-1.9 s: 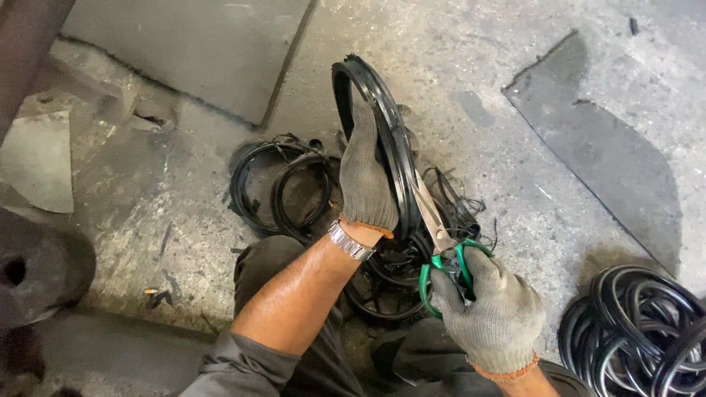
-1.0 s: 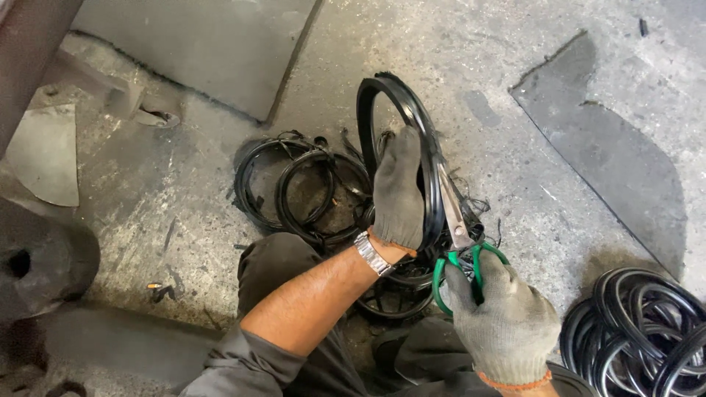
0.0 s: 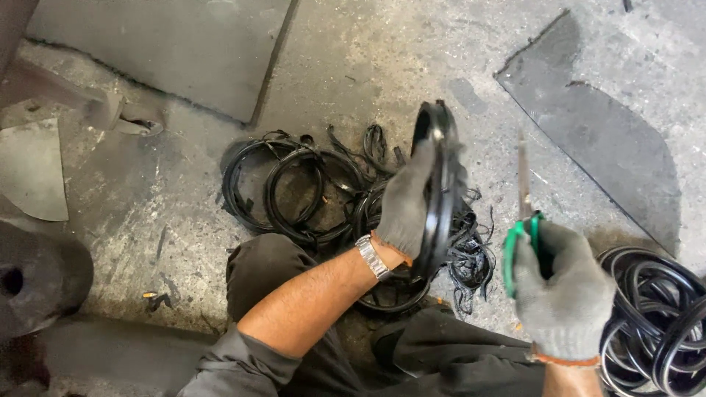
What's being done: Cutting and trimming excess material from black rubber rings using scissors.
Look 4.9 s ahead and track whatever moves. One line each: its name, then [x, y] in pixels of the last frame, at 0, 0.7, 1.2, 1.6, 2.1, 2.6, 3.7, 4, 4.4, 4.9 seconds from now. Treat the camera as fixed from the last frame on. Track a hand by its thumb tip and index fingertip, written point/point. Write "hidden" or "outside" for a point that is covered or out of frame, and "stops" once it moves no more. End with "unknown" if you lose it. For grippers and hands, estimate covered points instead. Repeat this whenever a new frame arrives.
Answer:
black rubber ring: [443, 182] [364, 135] [370, 138] [417, 151] [392, 146] [366, 135] [423, 158] [409, 159] [395, 147] [379, 136]
green-handled scissors: [526, 210] [418, 234] [419, 228] [459, 222] [451, 238] [422, 234] [459, 224] [450, 233] [440, 229] [425, 228]
left hand: [431, 152]/[459, 154] [328, 98]/[357, 101] [339, 108]/[376, 111] [397, 136]/[410, 120] [360, 105]/[408, 117] [333, 102]/[369, 99] [411, 160]/[421, 151] [403, 134]/[423, 133] [369, 127]/[387, 116] [357, 115]/[374, 113]
right hand: [519, 238]/[537, 230] [414, 267]/[442, 244] [411, 261]/[443, 244] [447, 255]/[480, 242] [447, 268]/[472, 247] [415, 269]/[449, 245] [453, 256]/[480, 241] [442, 266]/[473, 244] [430, 263]/[463, 244] [416, 260]/[448, 242]

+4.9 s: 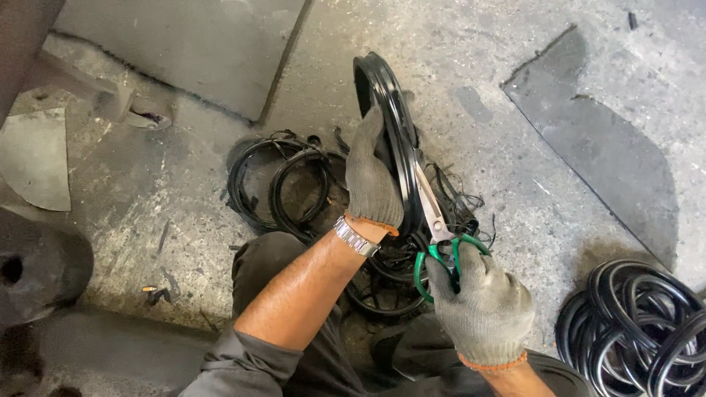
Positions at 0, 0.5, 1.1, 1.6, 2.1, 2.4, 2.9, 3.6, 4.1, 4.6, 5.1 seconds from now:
black rubber ring: [398, 138] [409, 137] [446, 170] [430, 171] [403, 151] [397, 147] [419, 155] [443, 167] [457, 184] [445, 175] [408, 146]
green-handled scissors: [439, 230] [445, 227] [475, 231] [473, 234] [445, 235] [439, 234] [450, 230] [472, 239] [482, 231] [482, 237] [448, 235]
left hand: [378, 116]/[395, 115] [391, 130]/[402, 121] [426, 171]/[439, 167] [408, 133]/[425, 134] [380, 119]/[402, 117] [377, 139]/[387, 128] [411, 153]/[404, 128] [429, 154]/[448, 161] [445, 177]/[456, 177] [432, 147]/[463, 150] [382, 113]/[408, 116]
right hand: [430, 262]/[463, 245] [435, 258]/[466, 246] [463, 259]/[494, 249] [463, 267]/[487, 257] [435, 269]/[466, 252] [430, 263]/[464, 249] [437, 262]/[472, 251] [457, 269]/[491, 267] [469, 261]/[499, 265] [468, 268]/[486, 269] [437, 272]/[468, 253]

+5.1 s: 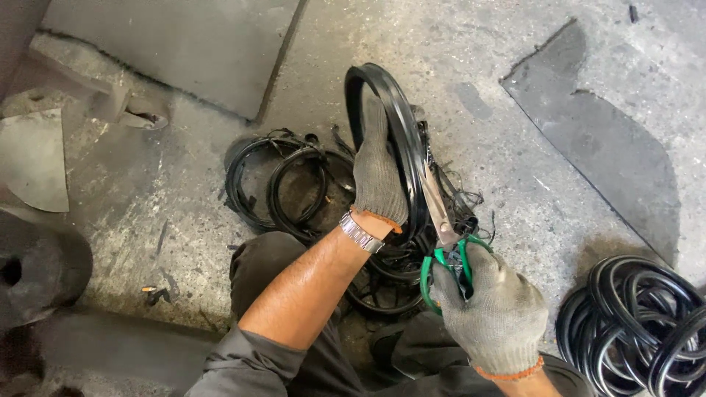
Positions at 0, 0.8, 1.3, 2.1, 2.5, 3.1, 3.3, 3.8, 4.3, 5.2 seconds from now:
black rubber ring: [406, 143] [411, 141] [454, 162] [420, 144] [399, 133] [437, 141] [454, 151] [472, 183] [455, 178] [385, 135]
green-handled scissors: [447, 234] [444, 228] [480, 230] [451, 233] [439, 233] [461, 229] [477, 233] [560, 212] [533, 209] [434, 228]
left hand: [379, 111]/[405, 113] [383, 116]/[411, 118] [437, 152]/[453, 151] [396, 109]/[432, 111] [372, 99]/[402, 98] [418, 131]/[440, 138] [445, 150]/[459, 153] [460, 173]/[481, 177] [439, 148]/[467, 159] [352, 109]/[376, 104]
right hand: [436, 271]/[468, 252] [432, 264]/[468, 246] [469, 267]/[493, 256] [441, 269]/[476, 250] [429, 263]/[462, 248] [446, 260]/[482, 251] [465, 264]/[496, 256] [547, 230]/[565, 237] [529, 237]/[547, 228] [429, 264]/[458, 246]

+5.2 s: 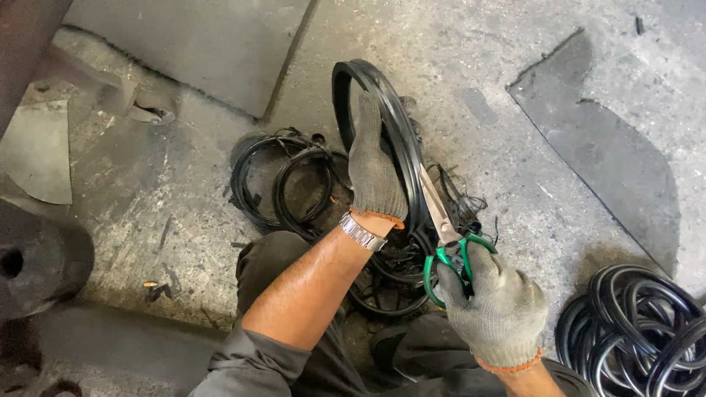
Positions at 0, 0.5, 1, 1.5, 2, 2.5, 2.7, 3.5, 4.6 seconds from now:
black rubber ring: [402, 138] [415, 142] [460, 161] [463, 169] [411, 132] [400, 135] [404, 137] [442, 163] [417, 151]
green-handled scissors: [447, 233] [454, 231] [487, 227] [503, 228] [455, 240] [445, 234] [446, 234] [496, 230] [451, 232]
left hand: [370, 111]/[393, 107] [386, 115]/[412, 115] [443, 152]/[461, 156] [450, 138]/[474, 135] [383, 105]/[413, 110] [367, 103]/[401, 112] [372, 107]/[404, 111] [418, 128]/[447, 130] [390, 127]/[399, 108]
right hand: [441, 268]/[471, 252] [445, 267]/[476, 259] [477, 261]/[501, 244] [502, 261]/[524, 243] [448, 275]/[479, 252] [436, 267]/[468, 259] [436, 267]/[470, 261] [490, 263]/[513, 244] [439, 264]/[475, 264]

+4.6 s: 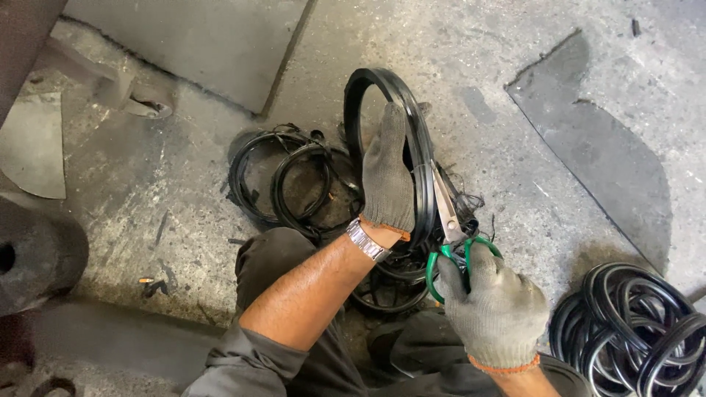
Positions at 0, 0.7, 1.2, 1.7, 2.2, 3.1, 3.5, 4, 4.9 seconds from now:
black rubber ring: [419, 149] [418, 146] [430, 134] [454, 147] [446, 147] [406, 138] [421, 141] [468, 164] [425, 156]
green-handled scissors: [452, 230] [464, 234] [462, 231] [484, 221] [489, 229] [445, 229] [453, 230] [497, 223] [463, 236]
left hand: [394, 124]/[401, 105] [388, 103]/[426, 102] [407, 126]/[415, 109] [436, 148]/[439, 129] [425, 155]/[435, 125] [385, 130]/[389, 113] [400, 134]/[404, 111] [453, 167]/[466, 160] [402, 117]/[433, 117]
right hand: [441, 263]/[476, 262] [454, 265]/[484, 248] [449, 261]/[486, 248] [472, 253]/[497, 242] [481, 260]/[511, 237] [434, 262]/[468, 257] [441, 263]/[477, 252] [483, 255]/[508, 245] [463, 269]/[479, 256]

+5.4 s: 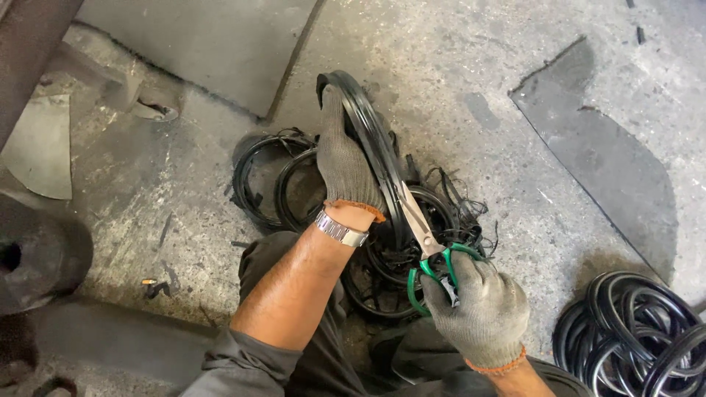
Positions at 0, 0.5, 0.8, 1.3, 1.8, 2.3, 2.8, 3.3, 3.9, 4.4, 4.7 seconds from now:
black rubber ring: [375, 149] [380, 147] [406, 153] [465, 158] [494, 192] [401, 151] [398, 153] [401, 147] [402, 145] [444, 164] [430, 153]
green-handled scissors: [430, 246] [433, 241] [467, 233] [557, 220] [562, 225] [478, 233] [440, 239] [436, 248] [437, 247] [477, 235] [469, 241]
left hand: [329, 91]/[365, 103] [332, 95]/[366, 98] [370, 107]/[407, 101] [483, 172]/[477, 153] [484, 153]/[475, 134] [383, 113]/[403, 113] [371, 102]/[388, 106] [373, 89]/[390, 101] [379, 95]/[386, 92] [429, 126]/[439, 124] [419, 108]/[425, 104]
right hand: [426, 278]/[455, 255] [428, 273]/[458, 265] [452, 266]/[480, 256] [521, 245]/[556, 235] [532, 243]/[565, 232] [480, 263]/[494, 246] [437, 270]/[456, 246] [433, 277]/[451, 257] [432, 279]/[450, 258] [472, 268]/[486, 252] [471, 277]/[483, 256]

